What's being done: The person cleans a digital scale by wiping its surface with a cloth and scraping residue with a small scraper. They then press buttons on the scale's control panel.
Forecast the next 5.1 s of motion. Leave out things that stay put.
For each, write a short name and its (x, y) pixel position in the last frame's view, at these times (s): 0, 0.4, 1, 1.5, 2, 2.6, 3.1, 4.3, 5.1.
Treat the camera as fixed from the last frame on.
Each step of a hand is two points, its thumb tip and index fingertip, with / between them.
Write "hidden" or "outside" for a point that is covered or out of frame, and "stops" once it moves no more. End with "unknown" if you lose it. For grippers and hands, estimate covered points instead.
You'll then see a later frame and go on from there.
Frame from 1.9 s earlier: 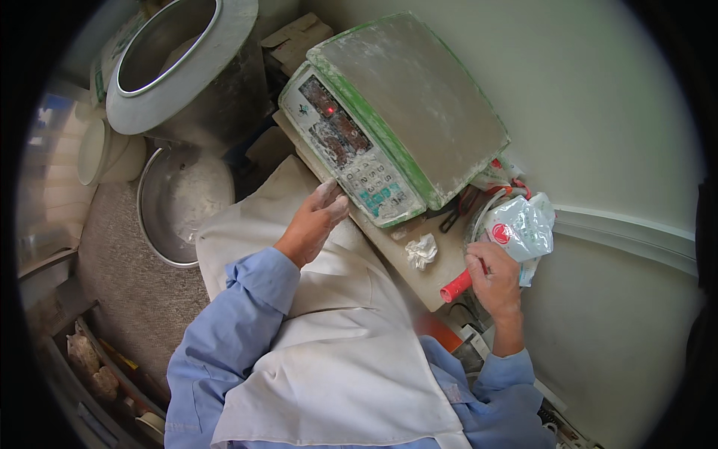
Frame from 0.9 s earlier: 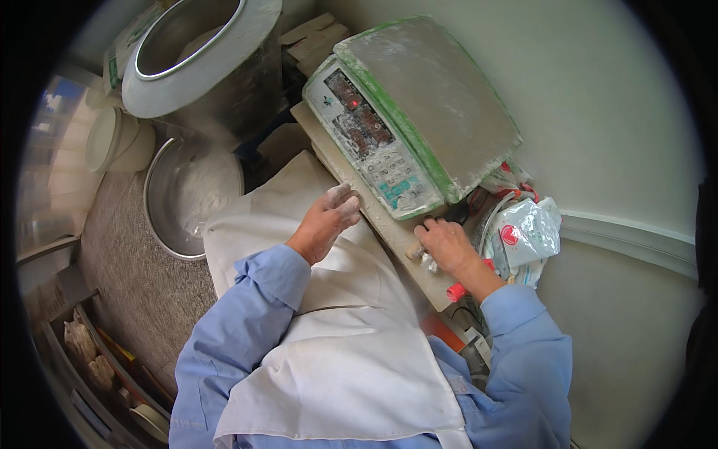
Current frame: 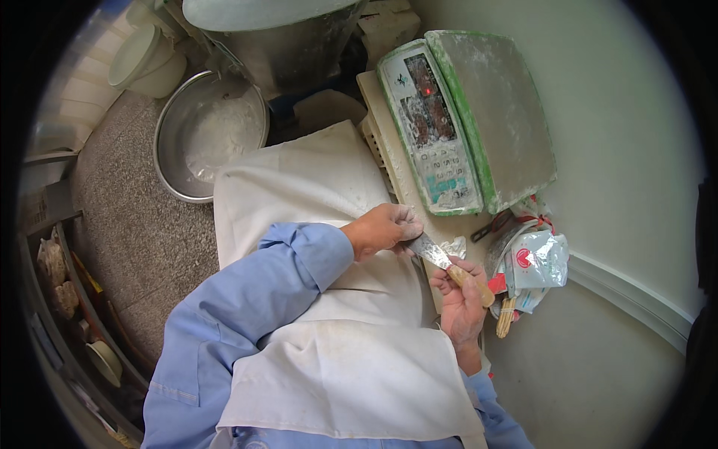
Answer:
metal scraper with wooden handle: (450, 267) (428, 284) (509, 215) (512, 195) (497, 194) (488, 193) (495, 188) (485, 202) (477, 204)
left hand: (424, 227)/(421, 231) (424, 235)/(418, 230) (424, 222)/(419, 194) stops
right hand: (471, 279)/(463, 264) (429, 301)/(429, 276) (522, 223)/(524, 217) (527, 195)/(540, 192) (508, 195)/(521, 193) (506, 191)/(518, 190) (508, 187)/(521, 184) (499, 205)/(513, 204) (495, 206)/(508, 206)

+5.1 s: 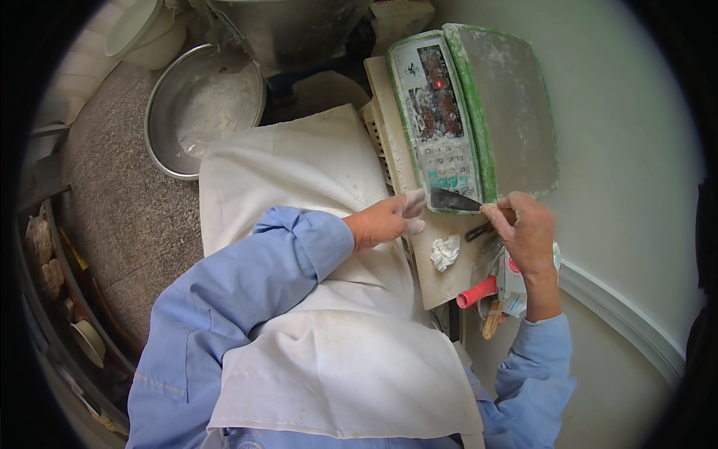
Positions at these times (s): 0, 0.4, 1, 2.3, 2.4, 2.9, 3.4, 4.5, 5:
metal scraper with wooden handle: (480, 208) (490, 206) (493, 205) (450, 248) (453, 246) (428, 254) (424, 258) (426, 253) (423, 246)
right hand: (495, 210)/(508, 211) (496, 209)/(510, 212) (493, 208)/(507, 210) (462, 252)/(460, 254) (465, 251)/(461, 253) (430, 266)/(432, 258) (422, 274)/(426, 263) (426, 260)/(424, 255) (428, 262)/(425, 257)

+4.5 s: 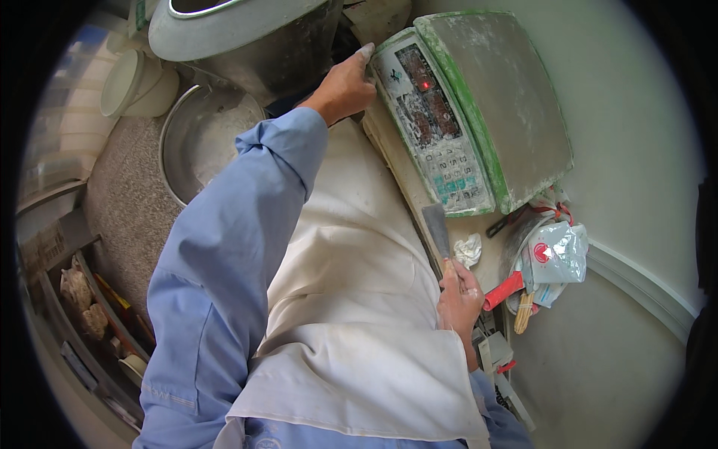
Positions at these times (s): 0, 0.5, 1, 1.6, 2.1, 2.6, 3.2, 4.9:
metal scraper with wooden handle: (447, 257) (443, 250) (451, 258) (438, 225) (421, 169) (410, 137) (424, 157) (445, 101)
left hand: (366, 81)/(367, 49) (373, 79)/(369, 47) (374, 78)/(369, 47) (362, 82)/(371, 52) (355, 83)/(376, 51) (357, 87)/(378, 54) stops
right hand: (447, 264)/(445, 259) (449, 266)/(447, 260) (451, 266)/(450, 262) (444, 234)/(442, 231) (429, 176)/(429, 175) (419, 143)/(419, 146) (432, 160)/(431, 161) (456, 103)/(453, 101)

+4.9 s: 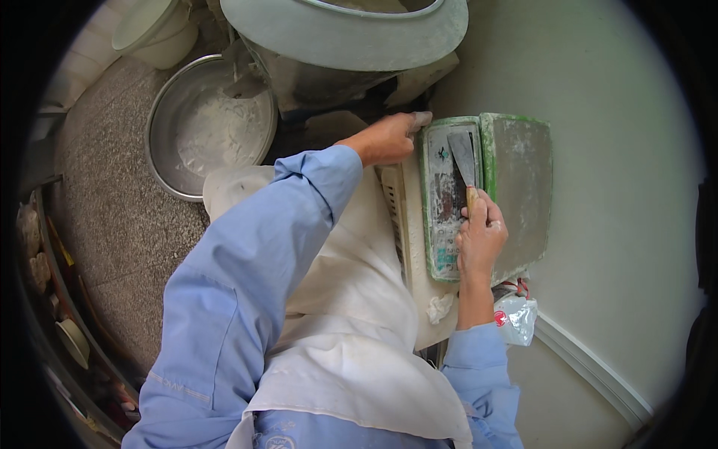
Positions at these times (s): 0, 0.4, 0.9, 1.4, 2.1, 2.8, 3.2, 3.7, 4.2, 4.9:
metal scraper with wooden handle: (470, 186) (464, 192) (490, 255) (501, 224) (504, 190) (529, 197) (509, 219) (512, 214) (510, 221) (523, 201)
left hand: (400, 143)/(430, 118) (406, 140)/(429, 118) (446, 134)/(472, 106) (455, 140)/(480, 113) (456, 140)/(483, 116) (476, 159)/(479, 114) (468, 153)/(475, 112) (470, 145)/(476, 108) (473, 160)/(480, 109) (471, 162)/(478, 110)
right hand: (481, 194)/(475, 186) (472, 210)/(471, 202) (490, 273)/(495, 256) (507, 233)/(506, 220) (510, 200)/(509, 191) (543, 221)/(561, 207) (502, 233)/(512, 226) (505, 220)/(506, 208) (501, 211)/(502, 200) (511, 184)/(512, 181)

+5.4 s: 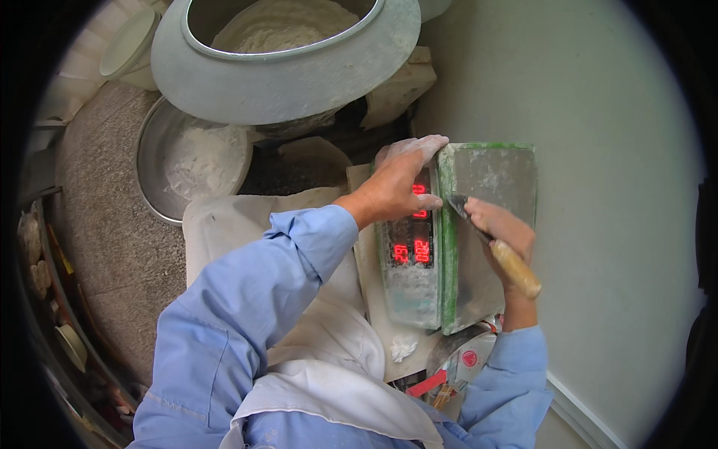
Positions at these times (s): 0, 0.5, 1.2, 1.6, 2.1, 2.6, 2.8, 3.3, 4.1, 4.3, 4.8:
metal scraper with wooden handle: (491, 240) (491, 218) (486, 200) (544, 154) (515, 143) (523, 145) (524, 138) (510, 126) (460, 101) (444, 123) (466, 109)
left hand: (435, 200)/(443, 138) (431, 193)/(442, 139) (430, 185)/(443, 142) (445, 190)/(445, 145) (445, 190)/(445, 147) (443, 188)/(442, 142) (444, 188)/(442, 142) (444, 191)/(441, 142) (455, 204)/(405, 137) stops
right hand: (476, 227)/(478, 220) (475, 198)/(480, 200) (470, 182)/(474, 182) (517, 145)/(520, 152) (485, 142)/(491, 146) (490, 139)/(494, 143) (486, 140)/(489, 142) (480, 134)/(481, 134) (455, 132)/(464, 132) (447, 148)/(459, 144) (464, 128)/(471, 126)

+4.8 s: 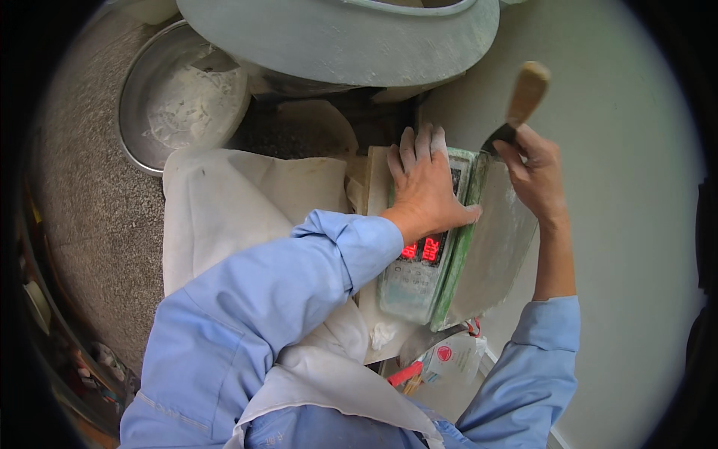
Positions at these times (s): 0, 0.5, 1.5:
right hand: (504, 140)/(512, 141) (500, 145)/(501, 134) (495, 154)/(497, 148)

